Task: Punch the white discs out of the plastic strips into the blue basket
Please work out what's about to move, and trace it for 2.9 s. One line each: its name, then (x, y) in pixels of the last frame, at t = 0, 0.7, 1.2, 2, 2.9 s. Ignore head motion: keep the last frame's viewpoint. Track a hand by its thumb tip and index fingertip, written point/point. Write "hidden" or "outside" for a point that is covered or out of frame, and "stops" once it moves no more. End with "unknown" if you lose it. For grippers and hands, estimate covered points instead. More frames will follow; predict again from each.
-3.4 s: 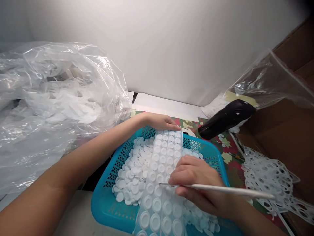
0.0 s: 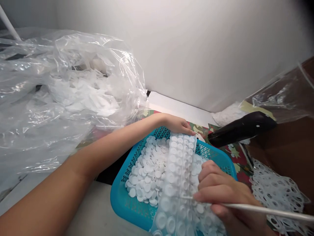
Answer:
white stick tool with metal tip: (248, 208) (228, 225) (267, 197) (197, 213) (228, 216)
right hand: (212, 210)/(194, 200) (187, 209)/(181, 207) (230, 204)/(219, 202) (188, 211)/(189, 213) (194, 211)/(196, 216)

